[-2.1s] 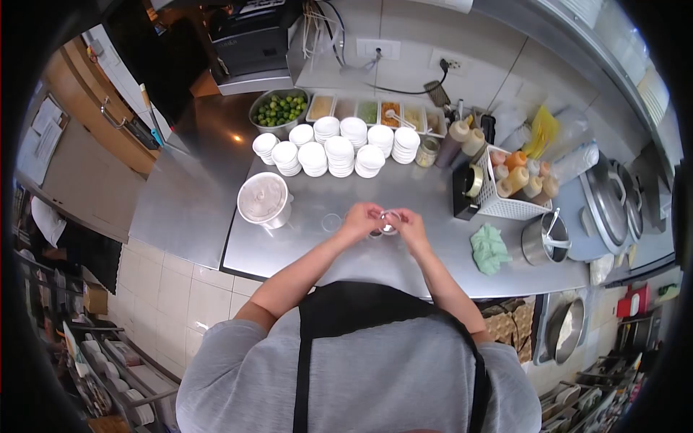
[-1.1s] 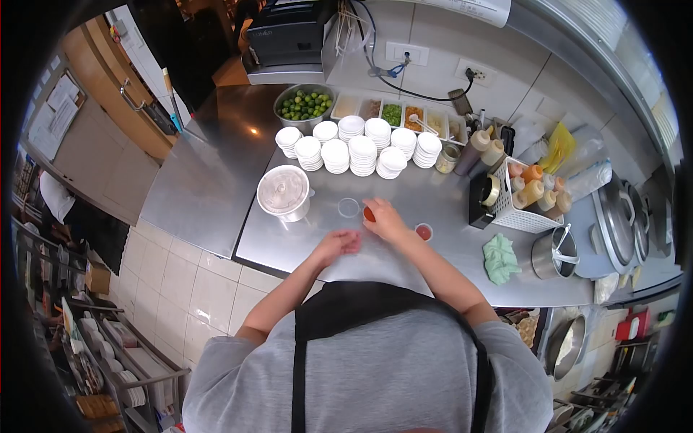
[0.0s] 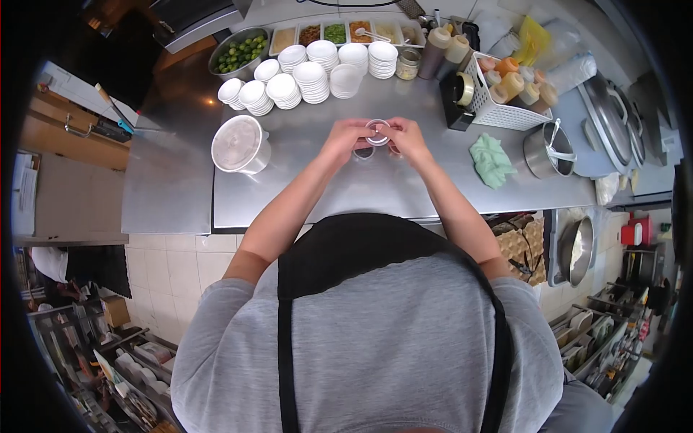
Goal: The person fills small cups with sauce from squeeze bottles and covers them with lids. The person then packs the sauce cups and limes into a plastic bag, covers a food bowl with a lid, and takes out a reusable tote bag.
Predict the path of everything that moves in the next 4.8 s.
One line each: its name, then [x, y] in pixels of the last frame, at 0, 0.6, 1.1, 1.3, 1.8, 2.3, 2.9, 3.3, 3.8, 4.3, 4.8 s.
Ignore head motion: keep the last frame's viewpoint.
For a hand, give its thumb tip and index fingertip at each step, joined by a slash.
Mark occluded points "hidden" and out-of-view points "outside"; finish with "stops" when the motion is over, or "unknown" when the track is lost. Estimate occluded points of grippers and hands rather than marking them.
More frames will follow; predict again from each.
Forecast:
small cup of orange-red sauce: [377, 133] [396, 143] [388, 145] stops
clear cup for brown sauce: hidden hidden hidden hidden hidden hidden [404, 105] [359, 117] [366, 122] [349, 132] [348, 136]
small clear lid: [377, 131] [399, 141] hidden hidden hidden hidden hidden hidden hidden hidden hidden
squeeze bottle of dark brown sauce: [528, 94] [528, 94] [528, 94] [528, 94] [528, 94] [528, 94] [528, 94] [530, 94] [578, 66] [525, 84] [456, 130]
left hand: [373, 131]/[376, 125] [359, 145]/[351, 139] [402, 117]/[409, 103] [509, 62]/[587, 135] [599, 18]/[615, 85] outside/[445, 21] [386, 80]/[394, 82] [342, 99]/[349, 95] [347, 105]/[359, 101] [328, 117]/[347, 112] [326, 119]/[351, 123]
right hand: [378, 127]/[381, 128] [398, 138]/[397, 140] [410, 108]/[415, 102] [456, 55]/[457, 53] [484, 12]/[488, 5] [490, 8]/outside [453, 96]/[458, 75] [527, 95]/[533, 74] [582, 57]/[608, 60] [551, 111]/[538, 102] [457, 124]/[480, 108]

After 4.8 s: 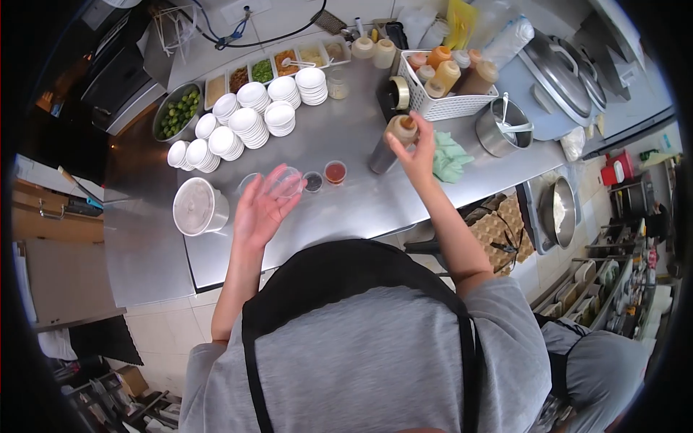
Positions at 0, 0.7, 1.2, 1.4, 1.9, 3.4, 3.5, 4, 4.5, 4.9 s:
clear cup for brown sauce: [284, 184] [300, 158] [303, 157] [303, 157] [312, 154] [282, 169] [281, 170] [286, 171] [290, 170] [302, 172]
clear round lid: [250, 185] [250, 185] [250, 185] [250, 185] [250, 185] [250, 185] [250, 185] [250, 185] [290, 167] [300, 171]
squeeze bottle of dark brown sauce: [393, 143] [357, 137] [367, 105] [370, 102] [382, 99] [469, 86] stops
left hand: [258, 175]/[285, 169] [273, 150]/[297, 144] [276, 150]/[298, 143] [274, 150]/[298, 141] [282, 147]/[307, 140] [252, 167]/[277, 155] [250, 167]/[275, 155] [260, 176]/[281, 163] [280, 167]/[288, 168] [295, 171]/[296, 169]
right hand: [392, 137]/[412, 114] [367, 153]/[354, 118] [367, 121]/[328, 116] [369, 116]/[328, 112] [378, 114]/[337, 110] [457, 83]/[478, 80] [445, 73]/[469, 62] [289, 190]/[285, 138] [295, 184]/[288, 140] [296, 163]/[301, 168]

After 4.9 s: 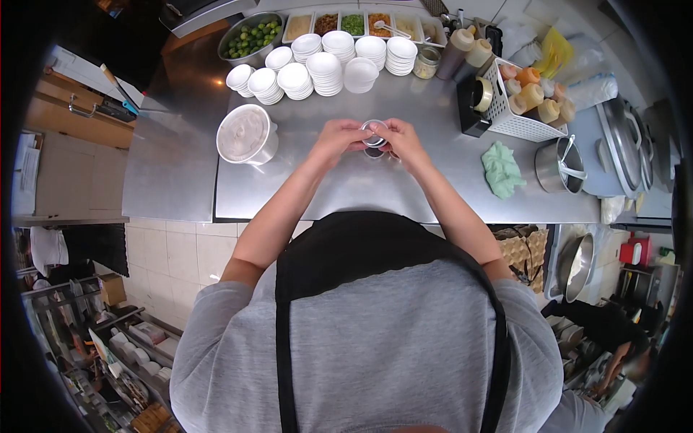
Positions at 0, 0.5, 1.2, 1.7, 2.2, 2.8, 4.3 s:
small cup of orange-red sauce: [401, 147] [401, 147] [412, 144] [411, 144] [411, 144] [411, 144] [388, 129]
clear cup for brown sauce: [375, 134] [379, 134] [377, 149] [369, 146] stops
clear round lid: [375, 132] [379, 133] [379, 147] [375, 144] [376, 143] hidden hidden
clear plastic bag: hidden hidden hidden [590, 81] [607, 83] [452, 37] [394, 115]
left hand: [370, 131]/[370, 129] [375, 131]/[373, 130] [382, 164]/[383, 138] [372, 161]/[370, 127] [349, 133]/[342, 120] [423, 123]/[443, 109] [427, 158]/[454, 139]
right hand: [373, 123]/[374, 130] [389, 125]/[395, 124] [407, 147]/[411, 141] [602, 72]/[609, 78] [634, 79]/[634, 82] [521, 14]/[511, 10] [398, 129]/[389, 119]

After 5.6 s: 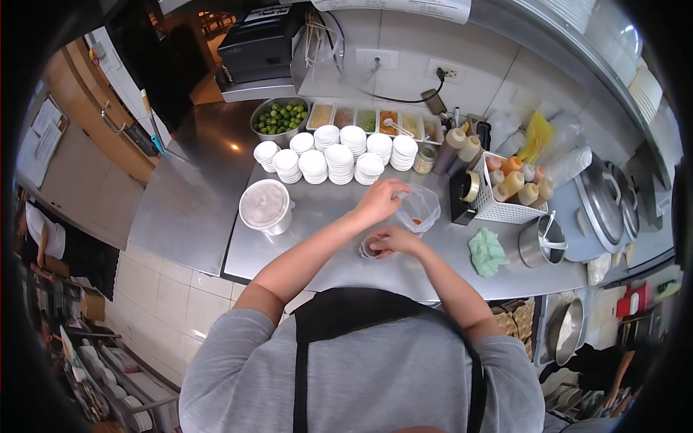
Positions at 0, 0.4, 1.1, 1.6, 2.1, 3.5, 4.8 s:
small cup of black sauce: [368, 252] [419, 212] hidden hidden hidden hidden hidden
clear cup for brown sauce: [371, 247] [421, 207] [414, 207] stops
clear round lid: [371, 246] [421, 205] hidden hidden hidden hidden hidden
clear cup for pale orange sauce: hidden hidden hidden hidden hidden [508, 110] [351, 199]
squeeze bottle of pale orange sauce: [510, 185] [510, 185] [510, 185] [510, 185] [510, 185] hidden [541, 169]
left hand: [395, 199]/[405, 192] [403, 206]/[413, 183] [423, 215]/[435, 193] [409, 200]/[414, 178] [341, 211]/[340, 201] [382, 200]/[381, 193] [330, 183]/[345, 179]
right hand: [371, 244]/[367, 237] [420, 209]/[419, 195] [406, 200]/[409, 197] [425, 201]/[422, 198] [515, 121]/[516, 121] [500, 108]/[510, 92] [572, 178]/[582, 176]

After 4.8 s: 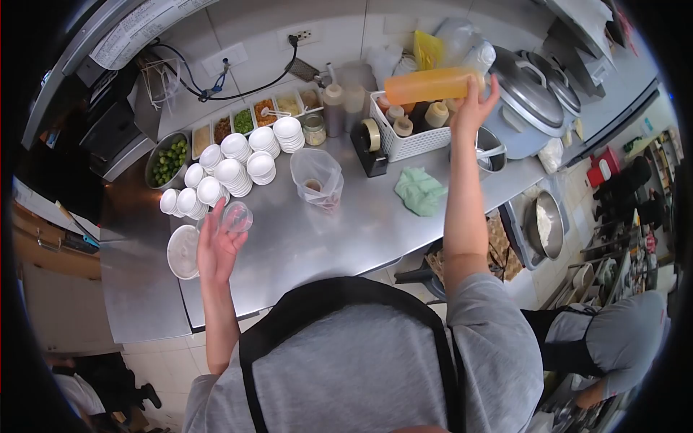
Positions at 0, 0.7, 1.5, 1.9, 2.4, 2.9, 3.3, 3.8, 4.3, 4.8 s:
clear cup for pale orange sauce: [236, 218] [252, 222] [294, 226] [297, 225] [303, 221] [312, 217] [267, 228] [243, 246] [266, 229] [258, 222]
clear round lid: hidden [264, 224] [264, 224] [264, 224] [264, 224] [264, 224] [264, 224] [264, 224] [264, 224] [228, 219]
squeeze bottle of pale orange sauce: [433, 86] [411, 161] [360, 198] [361, 180] [368, 169] [360, 194] [414, 91] [417, 115] [405, 120] [405, 120]
left hand: [207, 216]/[223, 200] [225, 220]/[249, 210] [272, 218]/[293, 211] [275, 217]/[295, 210] [280, 214]/[302, 204] [286, 208]/[313, 202] [243, 225]/[266, 214] [224, 247]/[242, 233] [242, 228]/[260, 212] [232, 224]/[254, 220]
right hand: [471, 80]/[484, 73] [454, 159]/[454, 151] [354, 212]/[366, 179] [356, 194]/[321, 191] [360, 184]/[324, 183] [361, 216]/[351, 181] [399, 98]/[422, 72] [407, 112]/[425, 109] [273, 247]/[260, 202] [265, 232]/[259, 187]

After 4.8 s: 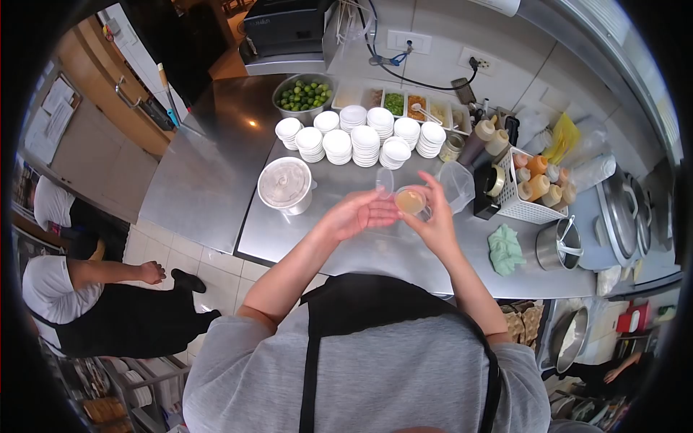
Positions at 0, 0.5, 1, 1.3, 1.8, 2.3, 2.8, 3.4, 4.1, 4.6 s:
clear plastic bag: [453, 188] [453, 188] [453, 188] [453, 188] [453, 188] [453, 188] [448, 200] stops
clear cup for pale orange sauce: [409, 201] [397, 202] [395, 221] [393, 231] [392, 243] stops
clear round lid: [384, 182] [398, 201] [396, 219] [393, 230] [392, 242] stops
left hand: [379, 188]/[394, 196] [392, 201]/[393, 197] [394, 220]/[391, 212] [391, 159]/[383, 128] outside [360, 0]/outside [439, 188]/[440, 173] [434, 193]/[436, 182] [423, 186]/[422, 178] [426, 197]/[433, 187]
right hand: [403, 213]/[423, 173] [390, 213]/[405, 180] [395, 213]/[395, 215] [393, 223]/[395, 226] [391, 238]/[397, 236] [417, 223]/[419, 212] [457, 213]/[451, 211] [434, 203]/[432, 201] [445, 252]/[447, 241] [390, 241]/[394, 236]

